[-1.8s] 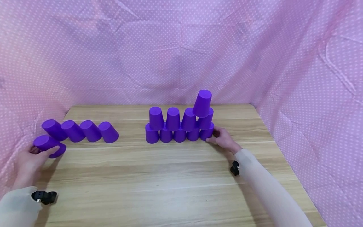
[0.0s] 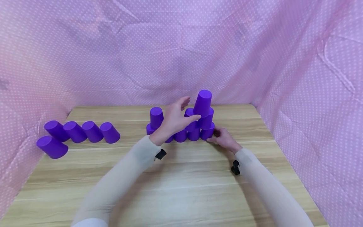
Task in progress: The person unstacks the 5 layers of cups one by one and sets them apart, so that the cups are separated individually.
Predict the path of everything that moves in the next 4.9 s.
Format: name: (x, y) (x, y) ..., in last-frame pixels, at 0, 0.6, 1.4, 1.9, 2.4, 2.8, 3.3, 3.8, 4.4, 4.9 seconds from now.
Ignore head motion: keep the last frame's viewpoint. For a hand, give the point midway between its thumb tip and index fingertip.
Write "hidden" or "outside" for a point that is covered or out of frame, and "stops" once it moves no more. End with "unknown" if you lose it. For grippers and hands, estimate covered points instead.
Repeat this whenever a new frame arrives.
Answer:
purple plastic cup: (202, 103) (202, 103) (197, 100) (181, 108) (156, 120) (135, 132) (106, 140) (86, 149) (78, 150) (75, 149)
left hand: (194, 106) (202, 103) (199, 100) (183, 108) (156, 121) (135, 131) (104, 140) (84, 150) (74, 151) (72, 150)

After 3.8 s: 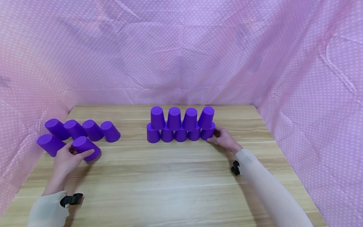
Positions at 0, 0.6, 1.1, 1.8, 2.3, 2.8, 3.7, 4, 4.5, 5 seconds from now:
purple plastic cup: (87, 148) (78, 149) (76, 148) (74, 146) (73, 145) stops
purple plastic cup: (158, 118) (158, 118) (158, 118) (158, 118) (158, 118) (158, 118) (158, 118) (158, 117) (156, 117) (140, 124)
left hand: (84, 148) (74, 150) (72, 148) (69, 146) (68, 145) (73, 125) (153, 116) (155, 117) (152, 116) (135, 123)

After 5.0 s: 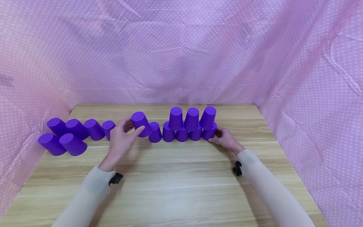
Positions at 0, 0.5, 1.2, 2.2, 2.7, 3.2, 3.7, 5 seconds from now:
purple plastic cup: (142, 124) (128, 135) (110, 141) (94, 142) stops
left hand: (136, 123) (122, 134) (102, 139) (85, 141) (84, 141) (86, 125) (138, 123) (176, 115)

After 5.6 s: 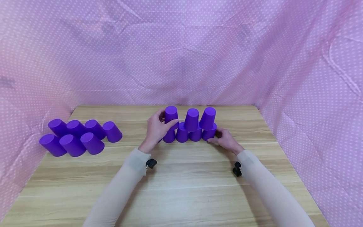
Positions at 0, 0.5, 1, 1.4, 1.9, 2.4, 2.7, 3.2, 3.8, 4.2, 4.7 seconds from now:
purple plastic cup: (171, 117) (159, 118) (141, 124) (131, 130) (121, 140) (112, 144) (108, 144) stops
left hand: (171, 115) (158, 115) (138, 120) (127, 128) (117, 137) (105, 143) (101, 143) (101, 143) (105, 126) (134, 118) (167, 120)

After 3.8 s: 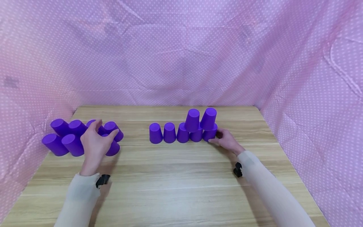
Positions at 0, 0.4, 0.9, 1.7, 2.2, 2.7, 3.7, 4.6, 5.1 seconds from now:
purple plastic cup: (192, 120) (192, 120) (192, 120) (193, 119) (193, 119) (186, 120) (138, 124) (87, 133) (58, 144)
left hand: (106, 126) (135, 118) (168, 121) (192, 118) (194, 118) (187, 118) (136, 120) (83, 130) (55, 139)

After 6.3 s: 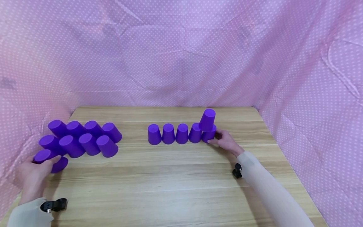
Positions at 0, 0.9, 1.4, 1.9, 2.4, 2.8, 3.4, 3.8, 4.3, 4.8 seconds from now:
purple plastic cup: (207, 120) (207, 120) (207, 120) (207, 120) (207, 120) (208, 119) (201, 119) (182, 122) (164, 124) (143, 128)
left hand: (46, 157) (77, 129) (136, 126) (186, 122) (206, 118) (210, 118) (203, 118) (184, 121) (165, 123) (143, 127)

